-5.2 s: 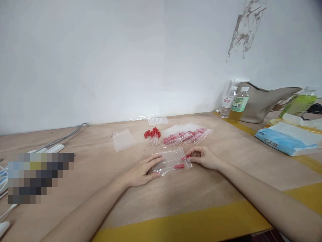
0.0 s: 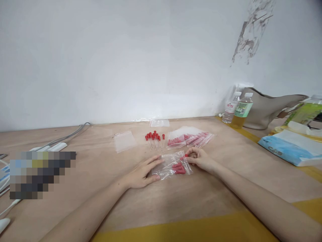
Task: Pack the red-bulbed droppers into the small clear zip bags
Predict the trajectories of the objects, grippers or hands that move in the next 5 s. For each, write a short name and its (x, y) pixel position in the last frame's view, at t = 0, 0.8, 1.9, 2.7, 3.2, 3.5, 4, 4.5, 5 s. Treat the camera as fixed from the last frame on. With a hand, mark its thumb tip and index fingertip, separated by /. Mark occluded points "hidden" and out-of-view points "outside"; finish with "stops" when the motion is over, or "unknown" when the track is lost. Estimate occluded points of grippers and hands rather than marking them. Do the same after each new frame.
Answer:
small clear zip bag: (172, 165) (172, 166) (173, 168) (173, 168) (173, 167) (173, 167) (174, 168) (188, 137) (184, 136)
red-bulbed dropper: (174, 173) (174, 173) (174, 173) (174, 173) (174, 173) (174, 173) (175, 176) (186, 142) hidden
red-bulbed dropper: (173, 170) (173, 170) (173, 170) (173, 170) (173, 170) (173, 170) (173, 172) (185, 139) hidden
red-bulbed dropper: (171, 167) (171, 167) (171, 167) (171, 167) (171, 167) (171, 167) (172, 169) (185, 137) hidden
red-bulbed dropper: (180, 159) (171, 166) (171, 166) (171, 166) (171, 166) (171, 166) (171, 166) (185, 135) hidden
red-bulbed dropper: (164, 141) (164, 141) (195, 150) (187, 156) (175, 164) (171, 162) (170, 163) (186, 133) hidden
right hand: (184, 158)/(187, 155) (170, 138)/(169, 137) (198, 147)/(202, 144) (194, 153)/(199, 151) (184, 162)/(183, 160) (181, 157)/(183, 159) (182, 155)/(182, 158) (194, 132)/(193, 133) (176, 141)/(178, 141)

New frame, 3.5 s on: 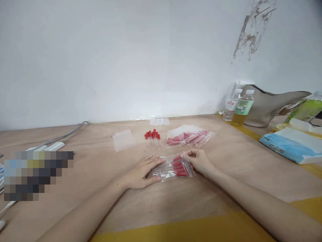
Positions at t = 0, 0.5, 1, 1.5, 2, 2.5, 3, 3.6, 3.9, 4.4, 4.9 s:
small clear zip bag: (173, 167) (174, 167) (188, 135) (183, 134) (181, 136) (178, 136) (176, 137) stops
small clear zip bag: hidden hidden hidden (124, 138) (148, 140) (177, 172) (170, 164) stops
red-bulbed dropper: (175, 175) (175, 175) (186, 140) hidden hidden hidden hidden hidden hidden hidden hidden
red-bulbed dropper: (173, 172) (173, 172) (185, 138) hidden hidden hidden hidden hidden hidden hidden hidden
red-bulbed dropper: (172, 169) (172, 169) (185, 136) hidden hidden hidden hidden hidden hidden hidden hidden
red-bulbed dropper: (171, 165) (171, 165) (185, 134) hidden hidden hidden hidden hidden hidden hidden hidden
red-bulbed dropper: (171, 161) (170, 162) (186, 132) hidden hidden hidden hidden hidden hidden hidden hidden
red-bulbed dropper: hidden hidden hidden hidden hidden hidden (161, 140) (187, 130) (194, 147) (191, 150) (192, 149)
left hand: (160, 180)/(165, 160) (160, 180)/(167, 165) (135, 147)/(133, 141) (126, 146)/(127, 144) (135, 147)/(140, 143) (164, 185)/(171, 168) (159, 171)/(162, 163) stops
right hand: (181, 156)/(183, 158) (182, 154)/(182, 156) (195, 131)/(193, 131) (176, 140)/(178, 140) (179, 138)/(180, 136) (175, 137)/(174, 137) (160, 139)/(159, 140) (183, 127)/(185, 129) (194, 140)/(198, 136) (191, 143)/(195, 140) (192, 143)/(196, 141)

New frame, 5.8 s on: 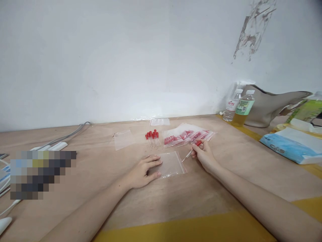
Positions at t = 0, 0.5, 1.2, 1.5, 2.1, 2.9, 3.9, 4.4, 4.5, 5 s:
red-bulbed dropper: (192, 150) (193, 149) (182, 155) (177, 160) (174, 164) (173, 168) (171, 171) stops
red-bulbed dropper: hidden hidden hidden hidden hidden hidden (159, 138) (160, 138) (160, 138) (184, 140)
left hand: (160, 174)/(164, 162) (160, 174)/(164, 162) (160, 174)/(164, 162) (160, 174)/(165, 162) (160, 172)/(165, 163) (159, 176)/(159, 171) (158, 176)/(164, 169) (158, 177)/(164, 169) (158, 176)/(164, 169) (159, 176)/(165, 165)
right hand: (192, 144)/(196, 141) (193, 143)/(196, 140) (187, 148)/(189, 148) (185, 161)/(185, 157) (183, 163)/(180, 161) (183, 160)/(185, 160) (157, 137)/(159, 136) unknown

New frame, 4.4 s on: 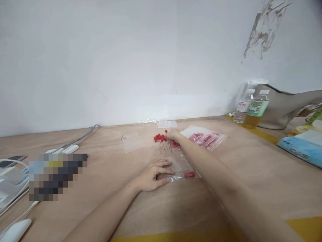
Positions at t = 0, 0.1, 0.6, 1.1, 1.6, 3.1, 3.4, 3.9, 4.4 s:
red-bulbed dropper: (168, 140) (168, 140) (195, 143) (197, 158) (186, 167) (182, 172) stops
red-bulbed dropper: hidden hidden (170, 142) (170, 142) (170, 142) (170, 142) (170, 142) (189, 145) (210, 149)
left hand: (169, 181)/(175, 173) (170, 181)/(175, 173) (170, 181)/(176, 169) (170, 181)/(175, 163) (172, 181)/(176, 163) (171, 182)/(176, 170) (170, 181)/(168, 175) (171, 182)/(176, 171) (171, 181)/(177, 171)

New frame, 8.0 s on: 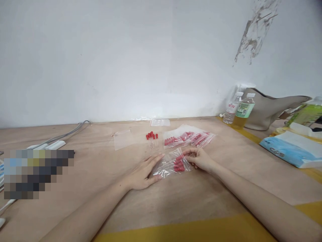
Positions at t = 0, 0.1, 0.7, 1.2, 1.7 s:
left hand: (161, 177)/(164, 156) (161, 177)/(165, 157) (161, 177)/(165, 159) (161, 178)/(166, 163) unknown
right hand: (182, 158)/(182, 156) (181, 158)/(182, 158) (184, 164)/(184, 163) (180, 143)/(178, 142) (151, 136)/(153, 135)

